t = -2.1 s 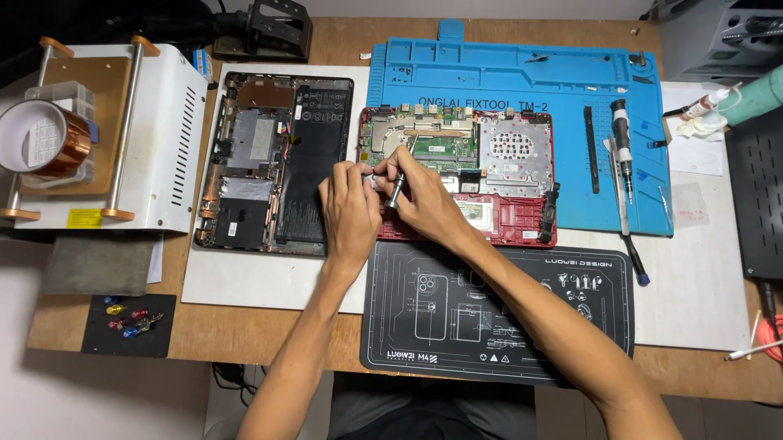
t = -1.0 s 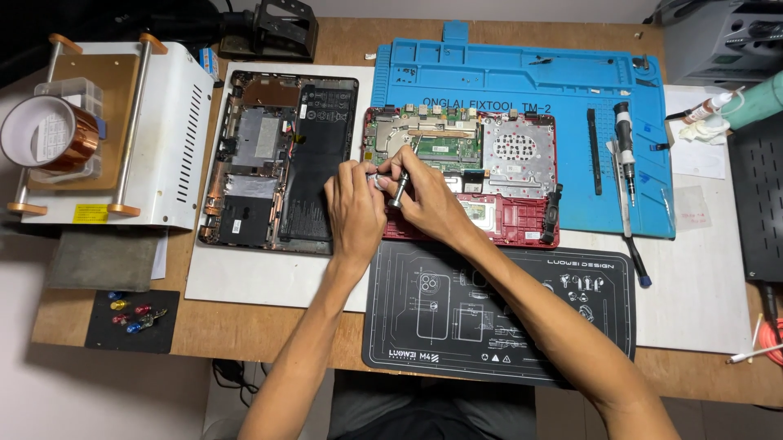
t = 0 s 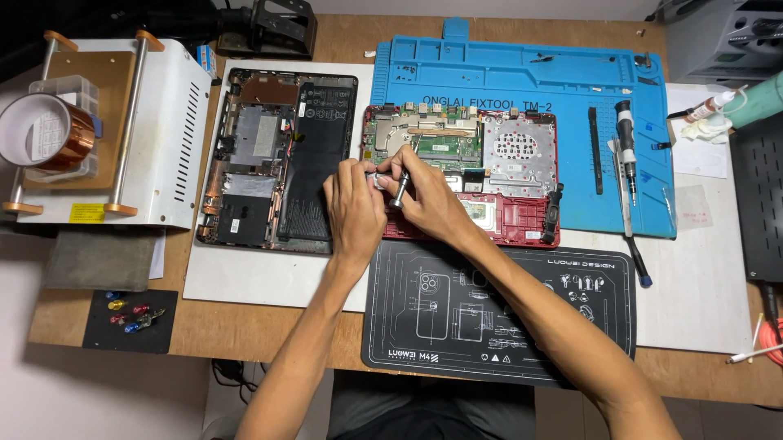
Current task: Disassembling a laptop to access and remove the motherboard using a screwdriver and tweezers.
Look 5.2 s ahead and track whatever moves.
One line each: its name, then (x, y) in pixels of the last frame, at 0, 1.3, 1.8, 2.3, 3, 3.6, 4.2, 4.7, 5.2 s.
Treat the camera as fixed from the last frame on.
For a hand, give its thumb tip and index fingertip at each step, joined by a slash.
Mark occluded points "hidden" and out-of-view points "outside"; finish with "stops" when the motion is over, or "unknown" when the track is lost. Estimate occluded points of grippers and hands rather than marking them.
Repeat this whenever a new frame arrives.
black and silver precision screwdriver: (401, 189) (404, 185) (405, 183) (399, 189) (416, 185) (551, 130) (604, 146) (587, 140) (568, 142)
left hand: (371, 184)/(373, 172) (370, 184)/(374, 174) (369, 183)/(373, 174) (370, 188)/(374, 178) (369, 186)/(373, 180) (413, 199)/(419, 192) (473, 233)/(476, 225) (491, 234)/(491, 231) (485, 234)/(487, 225)
right hand: (382, 181)/(395, 181) (382, 174)/(396, 176) (382, 172)/(396, 174) (382, 178)/(395, 180) (383, 178)/(403, 179) (515, 118)/(543, 141) (588, 120)/(606, 169) (576, 161)/(597, 155) (610, 172)/(619, 161)

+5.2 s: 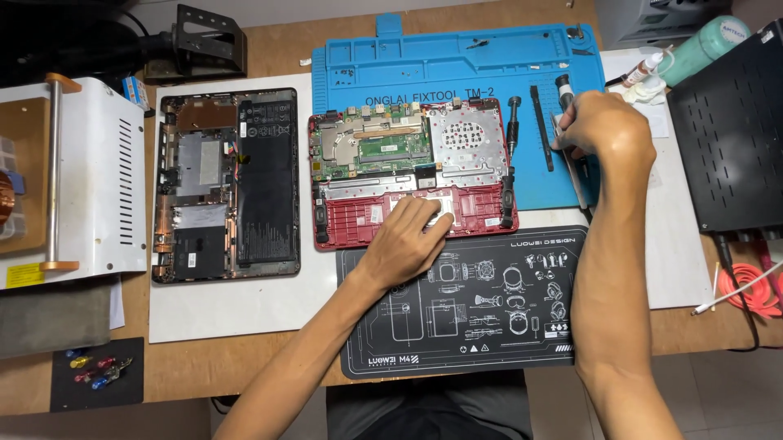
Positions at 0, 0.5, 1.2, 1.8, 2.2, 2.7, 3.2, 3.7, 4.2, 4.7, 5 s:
long metal tweezers: (570, 161) (571, 98) (610, 46) (480, 137) (491, 129) (496, 128) (491, 130) (488, 130) (496, 125) (499, 124) (507, 94)
right hand: (559, 148)/(566, 137) (569, 93)/(567, 91) (592, 48)/(588, 6) (475, 148)/(480, 150) (484, 132)/(480, 131) (486, 131)/(484, 131) (481, 137)/(481, 138) (480, 135)/(476, 133) (486, 128)/(484, 127) (489, 127)/(486, 126) (502, 84)/(506, 88)

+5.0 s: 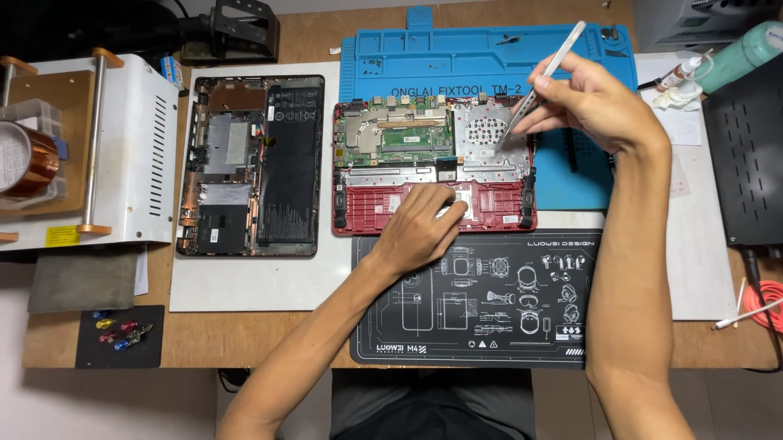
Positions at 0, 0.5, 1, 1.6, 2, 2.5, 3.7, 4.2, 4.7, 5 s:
long metal tweezers: (540, 84) (570, 101) (569, 162) (554, 170) (544, 172) (545, 172) (552, 170) (556, 173) (554, 175) (548, 177)
black laptop speaker with wire: (527, 200) (527, 200) (527, 200) (527, 200) (527, 200) (527, 200) (527, 200) (519, 207) (508, 211) (509, 203)
right hand: (532, 80)/(536, 84) (541, 112)/(557, 95) (549, 160)/(551, 152) (529, 173)/(541, 164) (523, 176)/(532, 168) (523, 177)/(531, 169) (528, 176)/(537, 170) stops

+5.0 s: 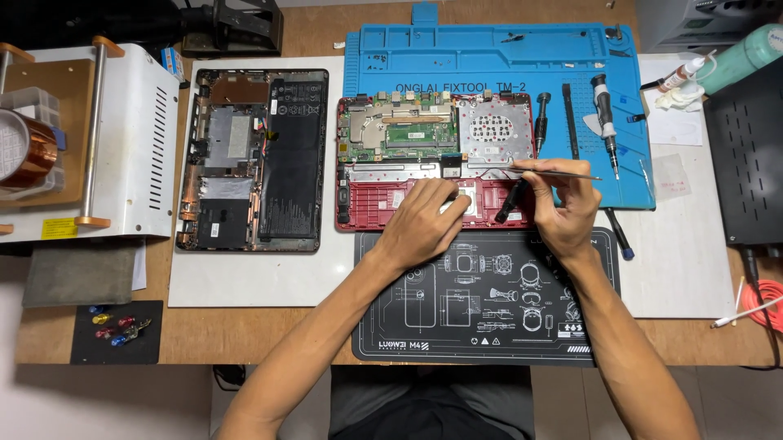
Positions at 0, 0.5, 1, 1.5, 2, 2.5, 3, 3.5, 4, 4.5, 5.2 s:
long metal tweezers: (551, 174) (544, 178) (569, 172) (570, 172) (579, 175) (584, 170) (503, 173) stops
left hand: (461, 212)/(460, 208) (461, 212)/(460, 207) (461, 213)/(460, 207) (461, 213)/(460, 207) (460, 214)/(461, 208) (461, 214)/(460, 206) (461, 229)/(463, 216) (461, 232)/(464, 218) (459, 230)/(464, 218) (461, 230)/(464, 219) (465, 227)/(463, 210)
right hand: (529, 169)/(540, 170) (523, 172)/(533, 173) (538, 168)/(550, 168) (541, 170)/(552, 167) (554, 168)/(568, 163) (556, 157)/(568, 154) (479, 169)/(485, 166) (486, 180)/(488, 173) stops

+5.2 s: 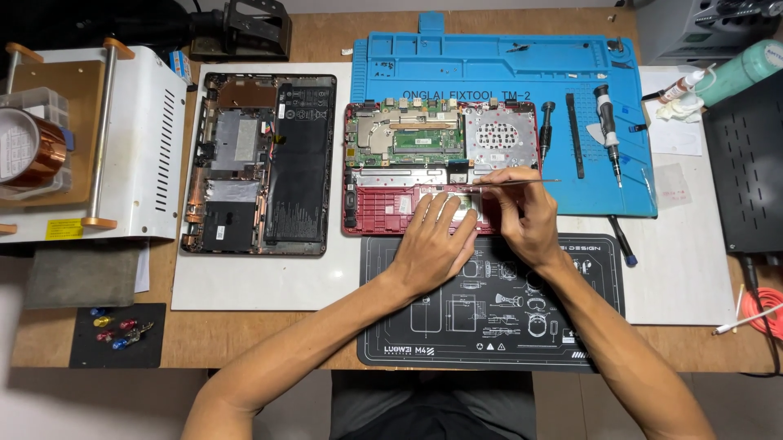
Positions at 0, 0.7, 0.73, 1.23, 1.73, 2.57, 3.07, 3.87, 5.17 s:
long metal tweezers: (513, 182) (520, 187) (520, 187) (521, 188) (521, 188) (524, 188) (525, 188) (524, 188) (530, 191)

